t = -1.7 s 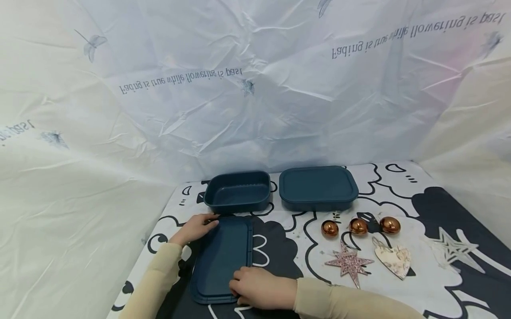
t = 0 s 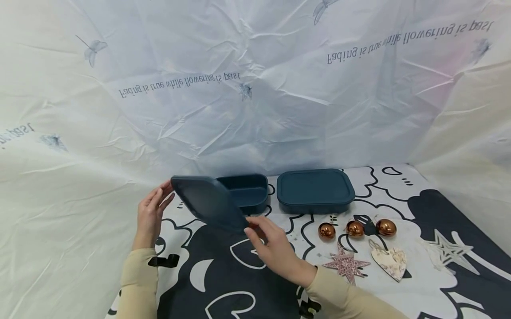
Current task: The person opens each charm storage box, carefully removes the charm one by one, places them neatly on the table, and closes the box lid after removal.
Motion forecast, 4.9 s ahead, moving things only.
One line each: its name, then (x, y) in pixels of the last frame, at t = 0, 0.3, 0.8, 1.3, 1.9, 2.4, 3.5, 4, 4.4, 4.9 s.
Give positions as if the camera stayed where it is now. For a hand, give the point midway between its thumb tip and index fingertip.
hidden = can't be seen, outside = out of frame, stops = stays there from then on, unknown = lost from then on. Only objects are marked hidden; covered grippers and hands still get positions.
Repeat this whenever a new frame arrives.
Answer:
dark teal box lid: (210, 204) (218, 192) (226, 179) (229, 179) (234, 185) (235, 187) stops
left hand: (165, 186) (167, 183) (180, 172) (192, 169) (201, 172) (203, 175) (206, 185) stops
right hand: (246, 229) (257, 208) (265, 185) (265, 184) (267, 192) stops

